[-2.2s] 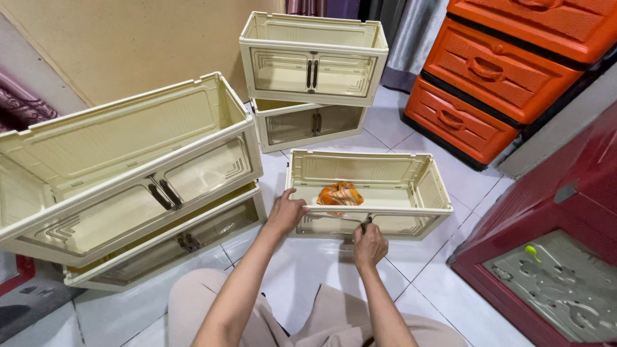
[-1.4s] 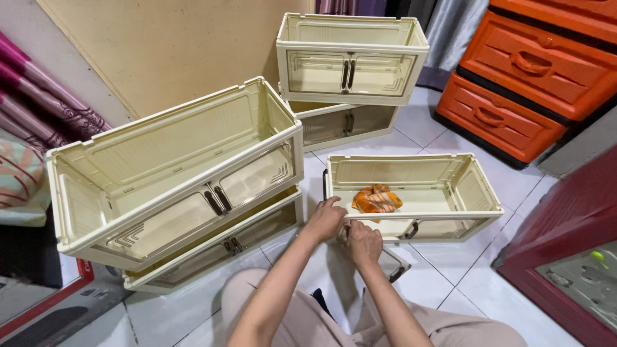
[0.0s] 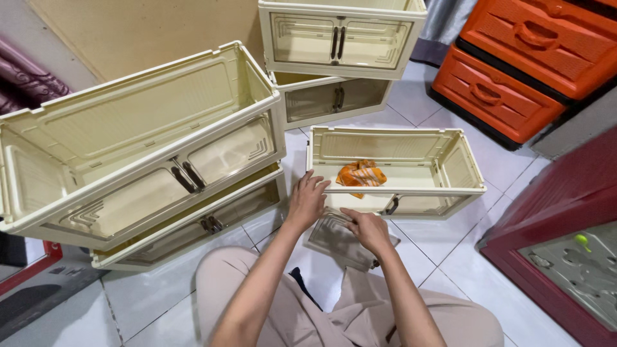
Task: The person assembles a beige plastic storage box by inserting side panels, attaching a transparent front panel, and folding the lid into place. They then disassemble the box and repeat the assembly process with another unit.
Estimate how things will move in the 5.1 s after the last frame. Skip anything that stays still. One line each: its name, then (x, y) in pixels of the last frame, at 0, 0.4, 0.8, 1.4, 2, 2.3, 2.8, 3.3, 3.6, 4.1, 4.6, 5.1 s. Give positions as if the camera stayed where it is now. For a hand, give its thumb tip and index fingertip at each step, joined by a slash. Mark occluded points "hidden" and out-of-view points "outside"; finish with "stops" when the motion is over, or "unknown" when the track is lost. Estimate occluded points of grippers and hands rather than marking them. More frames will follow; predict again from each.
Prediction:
beige plastic storage box: (393, 171) (391, 169) (389, 170) (385, 173) (382, 176) (383, 177) (387, 177) (381, 177) (383, 178) (384, 178) (380, 175) (378, 170)
transparent door panel with dark handle: (342, 241) (337, 249) (329, 253) stops
transparent door panel with dark handle: (424, 205) (424, 205) (424, 205) (407, 211) (410, 220) (420, 229) (440, 254) (422, 252) (440, 232) (420, 244) (430, 261) (428, 259)
beige rectangular door frame: (391, 203) (390, 200) (390, 201) (381, 205) (373, 209) (373, 206) (376, 207) (371, 208) (373, 208) (373, 208) (370, 207) (369, 201)
left hand: (322, 198)/(327, 183) (318, 199)/(323, 182) (317, 188)/(322, 180) (383, 199)/(376, 192) (385, 198)/(387, 207) (419, 223)/(411, 221) (454, 243)/(448, 230) (443, 240)/(449, 224) (445, 218)/(448, 212) (456, 223)/(452, 220) (454, 224)/(449, 214) (456, 225)/(446, 206)
right hand: (345, 226)/(343, 210) (336, 228)/(330, 217) (355, 223)/(355, 218) (421, 201)/(424, 195) (446, 213)/(447, 205) (463, 207)/(460, 199) (488, 219)/(479, 223) (463, 212)/(457, 211) (475, 227)/(475, 228) (442, 228)/(457, 230) (444, 229)/(454, 227) (442, 230)/(453, 232)

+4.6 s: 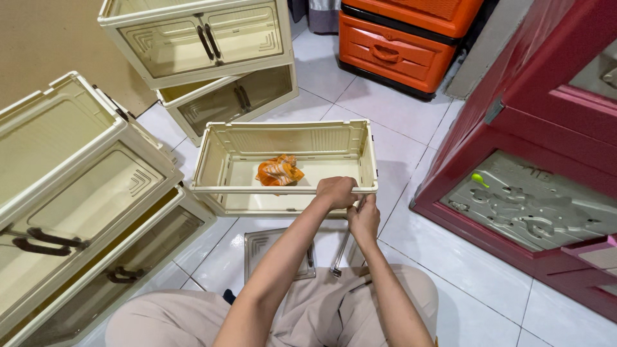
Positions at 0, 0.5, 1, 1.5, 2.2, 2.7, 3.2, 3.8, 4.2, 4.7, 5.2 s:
beige plastic storage box: (286, 168) (282, 164) (284, 166) (284, 166) (284, 166) (284, 166) (295, 167) (321, 177) stops
transparent door panel with dark handle: (346, 241) (343, 240) (336, 237) (288, 235) (277, 251) (249, 257) (250, 262) stops
beige rectangular door frame: (284, 202) (279, 197) (284, 198) (284, 198) (284, 198) (284, 198) (291, 200) (320, 212) (320, 209) (320, 209) (313, 208)
left hand: (358, 198)/(354, 189) (357, 199)/(347, 183) (333, 219)/(331, 204) (256, 234)/(253, 224) (247, 246)/(233, 227) (221, 230)/(204, 223) (204, 213)/(185, 193) (240, 221)/(232, 205) (236, 220)/(229, 209) (234, 215)/(225, 206) (229, 207)/(220, 198)
right hand: (352, 206)/(360, 200) (351, 206)/(361, 205) (347, 204)/(356, 210) (326, 201)/(333, 210) (301, 242)/(306, 225) (264, 234)/(268, 214) (268, 190)/(266, 182) (266, 215)/(269, 202) (232, 215)/(236, 211) (233, 209)/(237, 209) (244, 217)/(245, 211)

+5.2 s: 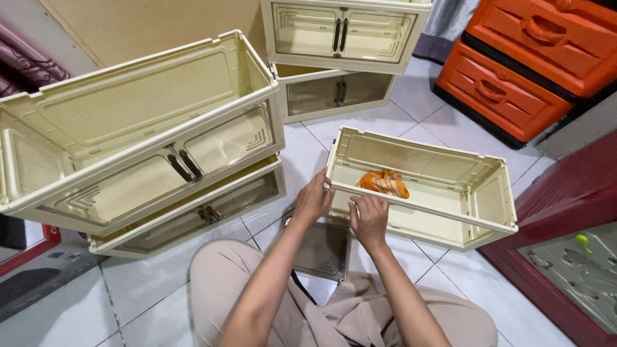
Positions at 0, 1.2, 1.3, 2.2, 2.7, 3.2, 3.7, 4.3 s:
beige plastic storage box: (420, 186) (417, 187) (417, 189) (410, 183) (397, 183) (382, 168) stops
beige rectangular door frame: (415, 218) (410, 215) (413, 210) (406, 211) (392, 205) (370, 194) stops
left hand: (332, 190)/(327, 179) (326, 183)/(320, 173) (320, 182)/(315, 171) (368, 195)/(377, 184) (358, 174)/(364, 169) (456, 228)/(458, 217) (453, 224)/(458, 222) (456, 221)/(458, 220)
right hand: (350, 204)/(353, 199) (324, 208)/(324, 204) (325, 207)/(330, 208) (434, 212)/(434, 207) (495, 225)/(490, 216) (467, 229)/(464, 213) (457, 227)/(468, 219) (457, 225)/(470, 217)

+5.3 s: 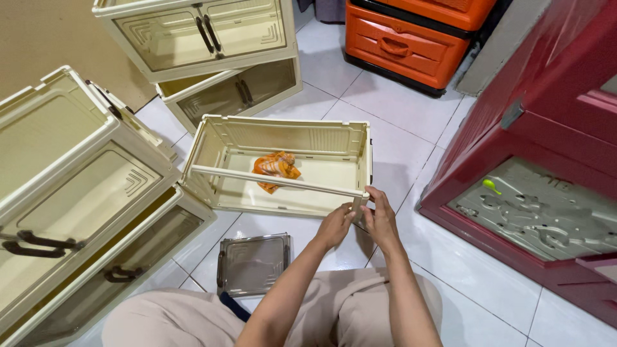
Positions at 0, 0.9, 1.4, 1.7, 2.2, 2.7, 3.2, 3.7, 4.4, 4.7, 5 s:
beige plastic storage box: (281, 167) (281, 163) (279, 161) (283, 162) (285, 167) (293, 173) stops
beige rectangular door frame: (278, 194) (279, 188) (283, 178) (287, 179) (291, 185) (293, 191) (298, 193) (297, 193) (293, 193) (292, 194) (295, 213)
left hand: (352, 213)/(351, 206) (353, 205)/(351, 208) (351, 198)/(349, 199) (346, 207)/(346, 204) (319, 215)/(317, 208) (315, 220)/(311, 213) (289, 226)/(277, 217) (289, 226)/(277, 217) (261, 222)/(251, 215) (253, 223)/(245, 215) (239, 235)/(233, 224)
right hand: (364, 206)/(367, 187) (364, 198)/(367, 183) (365, 198)/(369, 182) (375, 198)/(382, 181) (371, 200)/(377, 191) (338, 217)/(338, 210) (331, 220)/(340, 214) (327, 220)/(339, 215) (323, 215)/(340, 214) (329, 221)/(344, 219) (340, 238)/(356, 237)

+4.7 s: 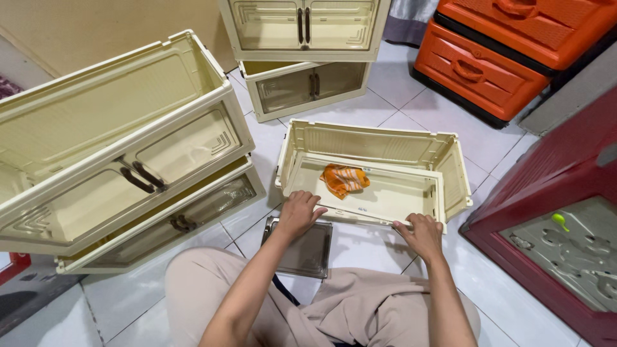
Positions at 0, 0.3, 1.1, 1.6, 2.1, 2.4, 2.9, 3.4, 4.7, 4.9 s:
beige rectangular door frame: (364, 191) (370, 209) (370, 253) (349, 242) (346, 242) stops
left hand: (325, 211)/(318, 201) (317, 218)/(312, 207) (295, 216)/(284, 215) (291, 180)/(288, 178) (287, 181)/(281, 184) (298, 178)/(281, 158) (299, 144)/(294, 112) (295, 138)/(296, 112) (384, 137)/(391, 114) (401, 145)/(410, 127)
right hand: (393, 225)/(407, 227) (407, 243)/(419, 246) (414, 276)/(422, 279) (391, 269)/(397, 269) (376, 268)/(379, 262) (356, 213)/(360, 208) (326, 140)/(323, 115) (318, 126)/(317, 122) (452, 161)/(456, 132) (452, 152)/(455, 136)

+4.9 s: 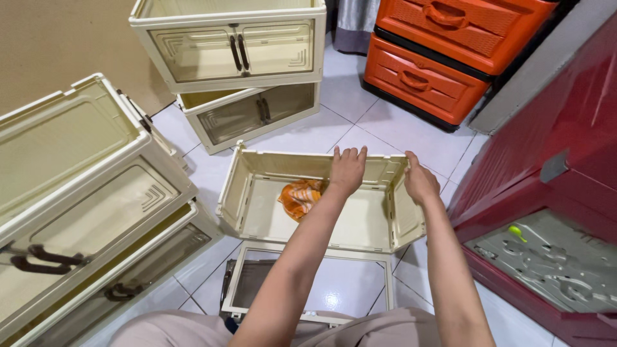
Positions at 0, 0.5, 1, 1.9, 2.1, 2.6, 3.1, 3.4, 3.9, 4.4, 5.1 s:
beige plastic storage box: (323, 200) (323, 201) (320, 207) (320, 211) (321, 212) (323, 209) (320, 210) (318, 214) (320, 212) (328, 210) (331, 211)
left hand: (355, 168)/(362, 148) (355, 173)/(356, 171) (344, 207)/(349, 199) (253, 213)/(242, 192) (256, 200)/(256, 208) (260, 197)/(244, 206) (256, 203)/(248, 208) (254, 202)/(249, 206) (243, 204)/(250, 200) (271, 224)/(270, 208) (284, 237)/(272, 208)
right hand: (407, 171)/(408, 153) (415, 167)/(410, 152) (397, 170)/(404, 151) (383, 207)/(394, 208) (384, 209)/(389, 216) (374, 199)/(392, 218) (376, 207)/(388, 213) (289, 220)/(298, 192) (289, 207)/(282, 197) (292, 204)/(287, 197) (290, 192)/(286, 189)

